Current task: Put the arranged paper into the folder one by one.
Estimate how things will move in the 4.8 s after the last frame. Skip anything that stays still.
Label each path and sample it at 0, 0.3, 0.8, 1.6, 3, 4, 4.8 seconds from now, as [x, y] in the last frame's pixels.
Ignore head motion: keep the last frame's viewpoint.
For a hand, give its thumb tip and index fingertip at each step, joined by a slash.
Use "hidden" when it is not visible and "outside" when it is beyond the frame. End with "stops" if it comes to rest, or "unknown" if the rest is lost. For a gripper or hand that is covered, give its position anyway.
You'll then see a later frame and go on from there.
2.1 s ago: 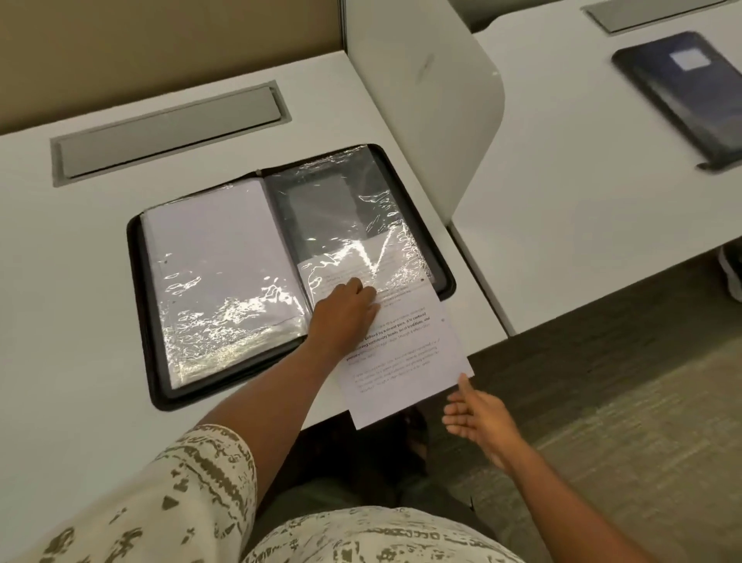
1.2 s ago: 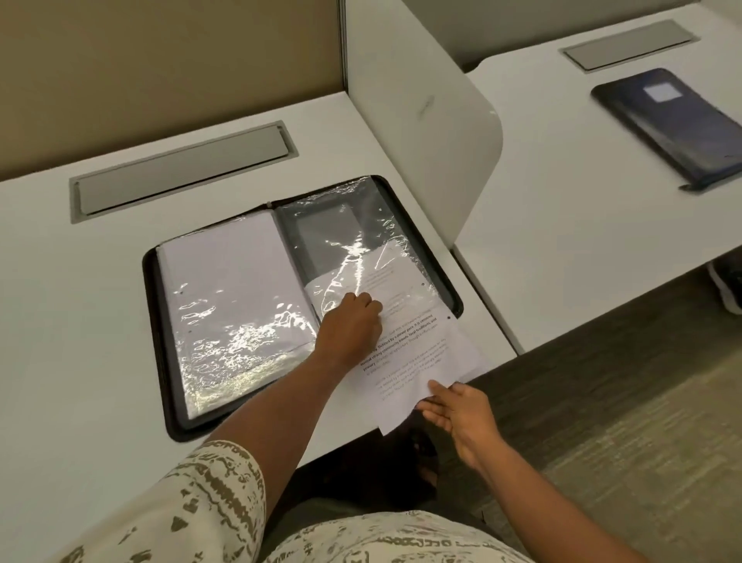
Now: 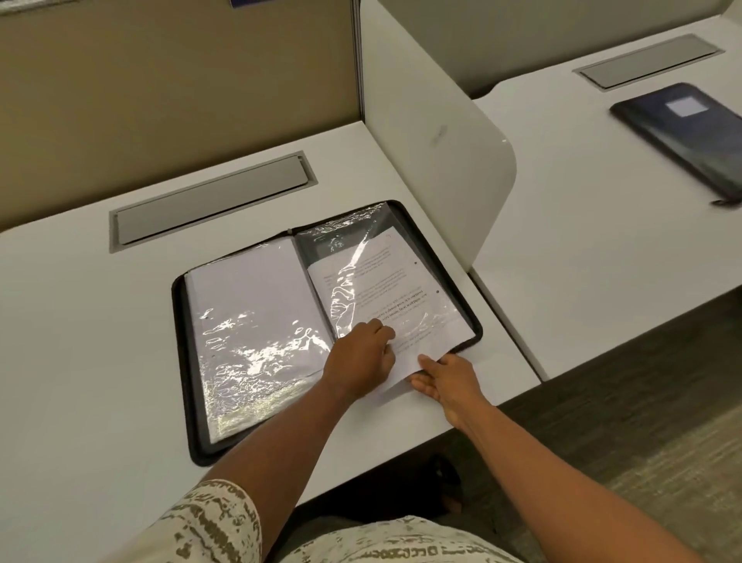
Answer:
printed white paper sheet: [385, 306] [373, 281] [367, 273] [366, 281] [366, 281] hidden hidden
black zippered document folder: [321, 320] [321, 320] [321, 320] [325, 316] [237, 324] [227, 328] [241, 326]
left hand: [390, 344]/[393, 332] [384, 344]/[388, 333] [384, 352]/[385, 331] [281, 354]/[270, 342] [141, 383]/[133, 396] [268, 301]/[270, 291] [291, 330]/[276, 304]
right hand: [417, 356]/[416, 356] [401, 335]/[398, 334] [396, 330]/[396, 336] [405, 315]/[433, 299] [317, 326]/[341, 295] [309, 272]/[314, 269] [321, 320]/[318, 291]

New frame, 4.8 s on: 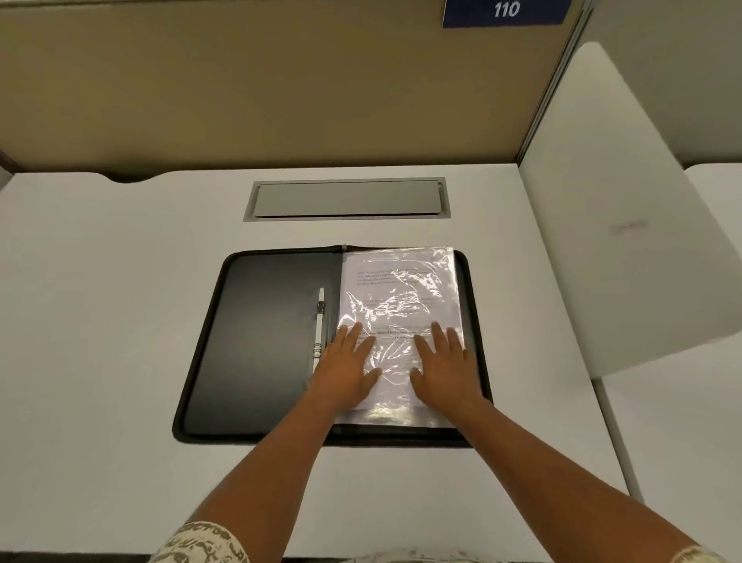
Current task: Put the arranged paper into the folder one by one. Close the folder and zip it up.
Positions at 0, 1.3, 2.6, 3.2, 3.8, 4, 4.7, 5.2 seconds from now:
black zippered document folder: [335, 341] [332, 347] [409, 340] [418, 348] stops
left hand: [381, 366]/[373, 332] [188, 345]/[194, 356] [377, 323]/[375, 305] [393, 338]/[384, 306] [342, 275]/[339, 258] [331, 265]/[328, 249] [329, 256]/[334, 259] [324, 259]/[328, 258]
right hand: [413, 369]/[419, 335] [317, 363]/[317, 352] [448, 280]/[441, 279] [488, 351]/[484, 359] [392, 244]/[384, 242] [366, 236]/[352, 233] [350, 249]/[343, 252] [403, 246]/[398, 249]

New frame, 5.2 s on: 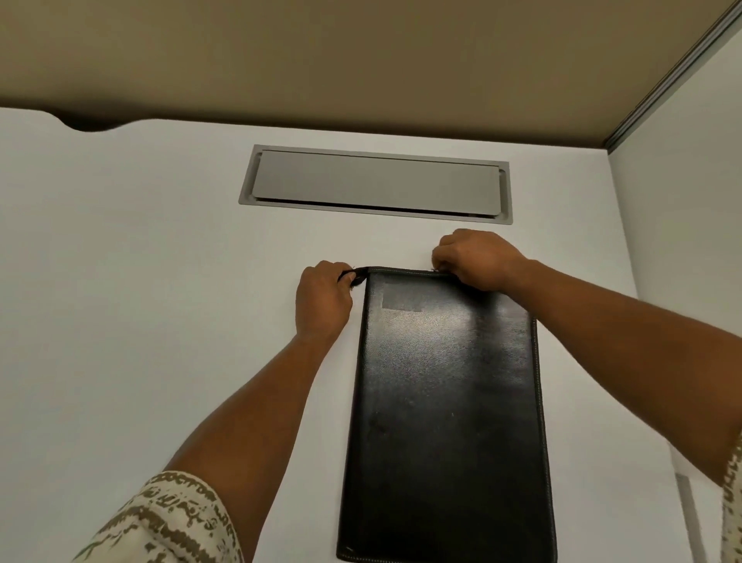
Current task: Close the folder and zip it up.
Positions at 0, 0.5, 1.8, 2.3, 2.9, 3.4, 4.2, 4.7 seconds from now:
black zippered document folder: [449, 409] [453, 409] [450, 411] [453, 417] [456, 421] [458, 430] [458, 414] [460, 418]
left hand: [342, 274]/[348, 272] [472, 360]/[466, 314] [473, 358]/[460, 308] [491, 371]/[463, 319] outside/[521, 478] outside/[516, 496] outside/[514, 476] outside/[502, 476]
right hand: [448, 262]/[439, 264] [481, 265]/[468, 266] [560, 362]/[554, 365] [563, 418]/[557, 419] [564, 437]/[553, 433] [562, 446]/[554, 440] [564, 499]/[561, 500] [559, 559]/[553, 550]

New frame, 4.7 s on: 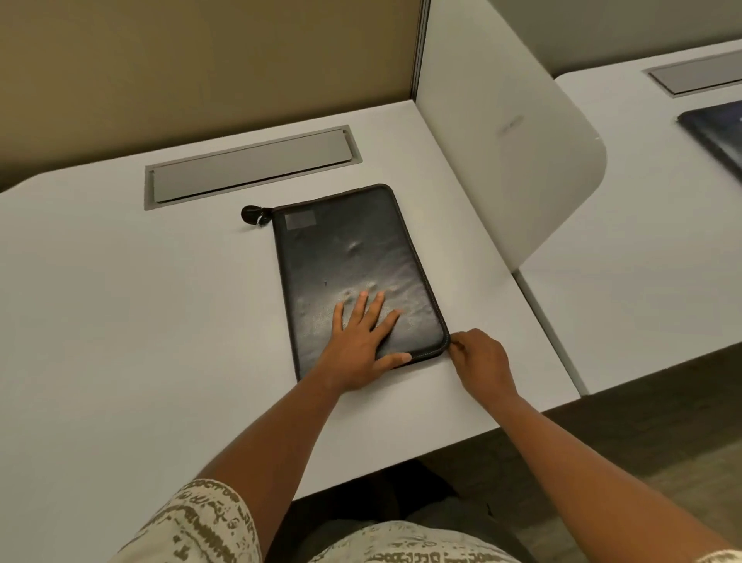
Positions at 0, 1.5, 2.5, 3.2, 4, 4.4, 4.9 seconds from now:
black zippered document folder: [355, 281] [350, 287] [364, 278] [362, 279] [359, 284] [369, 279] [398, 250]
left hand: [408, 352]/[396, 307] [346, 320]/[350, 299] [357, 348]/[362, 319] [358, 348]/[362, 318] [319, 325]/[306, 295] [308, 295]/[311, 304] [336, 257]/[338, 276]
right hand: [453, 347]/[450, 346] [376, 387]/[377, 392] [432, 356]/[430, 353] [374, 388]/[370, 386] [437, 316]/[447, 337] [441, 272]/[446, 268] [472, 245]/[468, 250]

